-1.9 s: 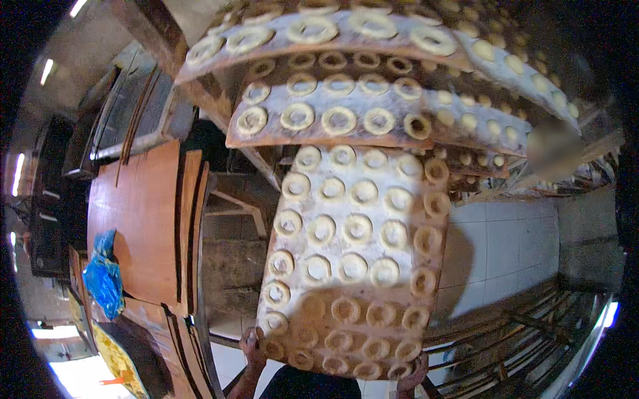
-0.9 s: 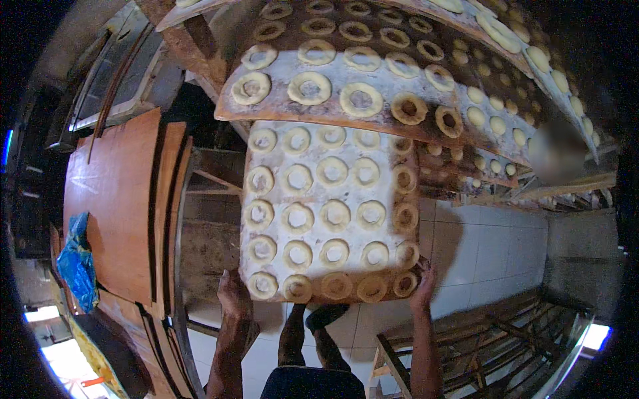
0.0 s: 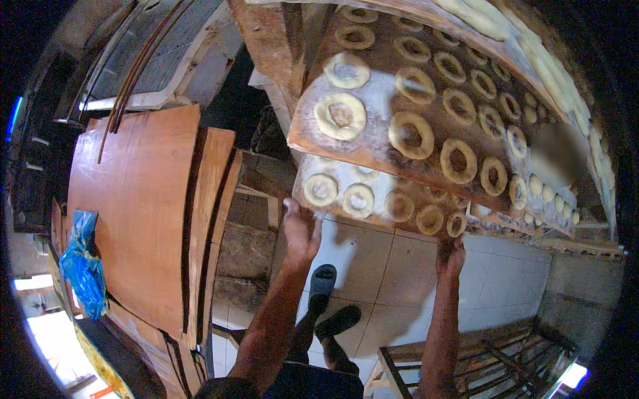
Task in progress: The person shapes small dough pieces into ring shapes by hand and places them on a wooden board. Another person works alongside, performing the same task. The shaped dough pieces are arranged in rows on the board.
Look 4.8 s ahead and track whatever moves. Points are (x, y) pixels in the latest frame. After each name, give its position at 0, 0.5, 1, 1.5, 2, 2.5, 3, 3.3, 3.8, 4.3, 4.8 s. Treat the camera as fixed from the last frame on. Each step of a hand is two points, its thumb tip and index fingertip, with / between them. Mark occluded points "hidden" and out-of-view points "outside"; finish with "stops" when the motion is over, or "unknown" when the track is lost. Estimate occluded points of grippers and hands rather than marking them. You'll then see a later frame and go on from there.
wooden board of dough rings: (379, 195) (378, 181) hidden hidden hidden hidden hidden hidden hidden hidden hidden
dough disc: hidden hidden hidden outside outside (541, 392) stops
left hand: (312, 204)/(303, 190) (291, 172)/(307, 164) (438, 364)/(438, 359) outside outside (531, 398)/outside outside outside outside outside outside
right hand: (457, 236)/(452, 226) (445, 218)/(440, 207) (441, 378)/(439, 375) outside outside outside outside outside outside outside outside

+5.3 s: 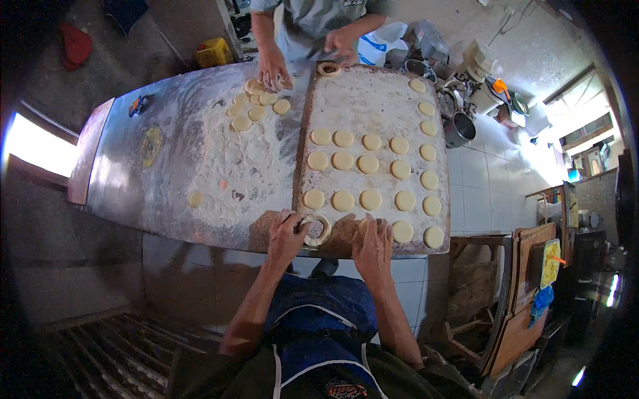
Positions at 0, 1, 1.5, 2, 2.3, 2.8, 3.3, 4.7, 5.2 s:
round dough piece: (365, 227) (254, 181) (250, 185) (264, 195) (285, 188) (301, 214) (317, 238) hidden (317, 195)
round dough piece: (315, 199) (215, 205) (218, 204) stops
round dough piece: (370, 199) (370, 199) (370, 199) (370, 199) (370, 199) (370, 199) (370, 199) (292, 186) (238, 177)
left hand: (306, 224)/(303, 217) (229, 203)/(221, 195) (248, 185)/(247, 181) (244, 192)/(250, 179) (279, 181)/(287, 169) (309, 196)/(319, 187) (312, 222)/(315, 212) (260, 185)/(254, 173) (237, 181)/(236, 174)
right hand: (354, 238)/(371, 218) (261, 178)/(263, 169) (259, 185)/(267, 173) (285, 185)/(281, 180) (295, 184)/(291, 180) (315, 209)/(312, 200) (321, 238)/(321, 233) (295, 187)/(295, 179) (248, 179)/(252, 171)

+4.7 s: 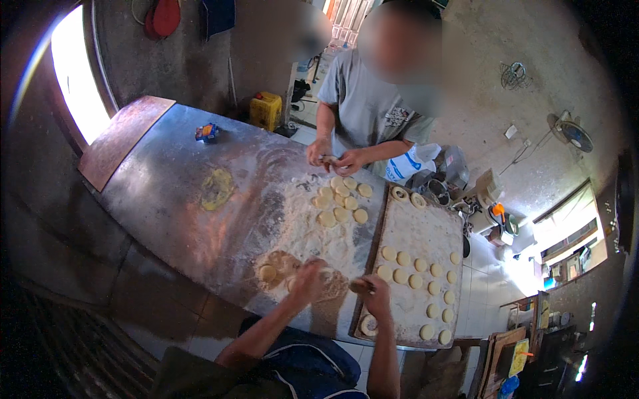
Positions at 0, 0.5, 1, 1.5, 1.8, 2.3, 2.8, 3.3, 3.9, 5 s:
round dough piece: (358, 286) (315, 267) (343, 284) (374, 299) (377, 311) (385, 319) (394, 327) (401, 334) stops
round dough piece: (426, 332) (426, 332) (426, 332) (426, 332) (426, 332) (426, 332) (426, 332) (426, 332) (422, 331) (336, 270)
left hand: (333, 279)/(332, 268) (313, 269)/(310, 262) (337, 284)/(340, 273) (365, 286)/(366, 283) (365, 293)/(369, 292) (383, 315)/(381, 323) (375, 324)/(373, 317) (389, 313)/(383, 310) (378, 324)/(379, 315) (334, 268)/(333, 262)
right hand: (358, 287)/(360, 281) (321, 270)/(326, 264) (351, 287)/(348, 269) (378, 286)/(362, 292) (379, 304)/(375, 296) (387, 327)/(381, 322) (388, 337)/(383, 336) (396, 339)/(409, 328) (419, 334)/(426, 331) (333, 272)/(339, 268)

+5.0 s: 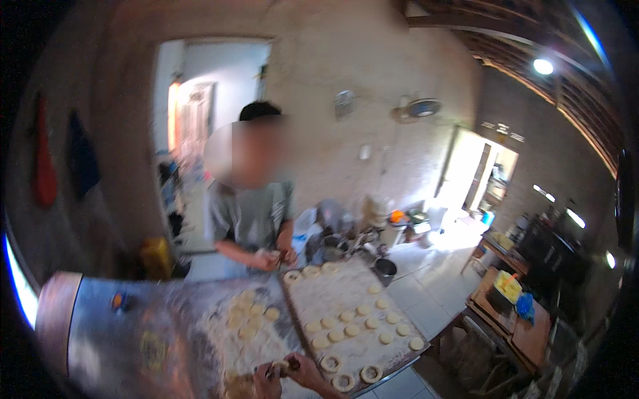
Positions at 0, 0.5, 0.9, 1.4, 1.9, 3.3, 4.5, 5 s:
round dough piece: (281, 366) (308, 371) (330, 373) (354, 374) (370, 363) (360, 358) stops
round dough piece: (385, 338) (385, 338) (385, 338) (385, 338) (385, 338) (256, 366) (310, 369) (355, 371)
left hand: (281, 365)/(278, 361) (309, 355)/(310, 352) (328, 347)/(330, 344) (334, 363)/(337, 358) (358, 359)/(354, 356) (260, 394)/(256, 394) (292, 365)/(298, 365) (352, 364)/(347, 363)
right hand: (284, 369)/(286, 363) (309, 355)/(311, 350) (330, 353)/(330, 353) (353, 370)/(350, 371) (374, 354)/(367, 362) (259, 364)/(260, 358) (312, 355)/(308, 368) (354, 366)/(352, 369)

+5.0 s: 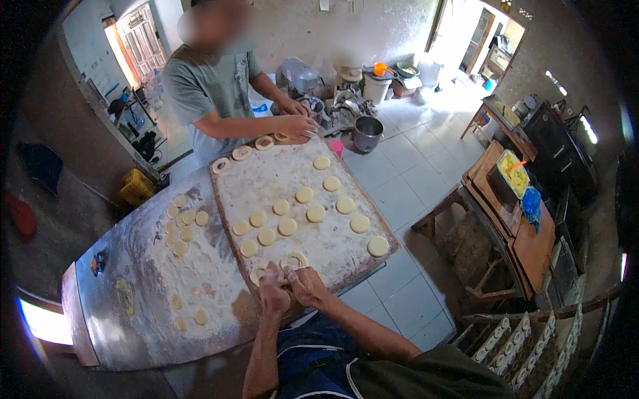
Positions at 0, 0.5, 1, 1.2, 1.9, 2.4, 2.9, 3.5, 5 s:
round dough piece: (285, 284) (341, 270) stops
round dough piece: (377, 246) (377, 246) (378, 249) (378, 250) (221, 285) (220, 291) (247, 271) (299, 258) (318, 250)
left hand: (281, 273)/(278, 270) (320, 261)/(318, 260) (335, 271)/(330, 261) (300, 292)/(294, 283) (221, 290)/(218, 286) (220, 294)/(215, 282) (227, 266)/(237, 267) (286, 249)/(288, 246) (252, 298)/(245, 296)
right hand: (283, 276)/(286, 278) (340, 277)/(344, 269) (376, 249)/(380, 243) (377, 252)/(383, 245) (232, 284)/(233, 273) (228, 290)/(223, 273) (248, 251)/(252, 263) (303, 241)/(305, 254) (312, 248)/(316, 239)

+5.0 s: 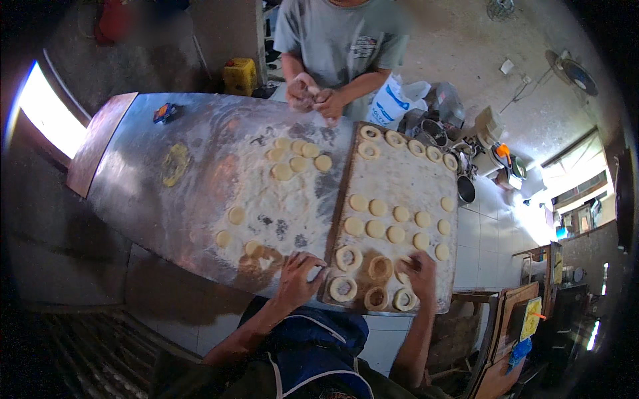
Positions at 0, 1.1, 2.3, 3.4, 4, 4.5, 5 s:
round dough piece: (254, 248) (254, 248) (254, 248) (254, 248) (254, 248) (269, 244) (275, 245)
round dough piece: hidden (298, 246) (411, 288) (428, 301) stops
left hand: (326, 272)/(322, 266) (296, 250)/(298, 235) (397, 266)/(396, 269) (424, 292)/(421, 282) (343, 280)/(341, 274) (268, 246)/(266, 237) (277, 245)/(280, 242)
right hand: (399, 266)/(407, 261) (308, 246)/(310, 233) (420, 277)/(399, 286) (423, 311)/(436, 302) (419, 308)/(425, 300) (306, 262)/(308, 250) (279, 250)/(289, 230)

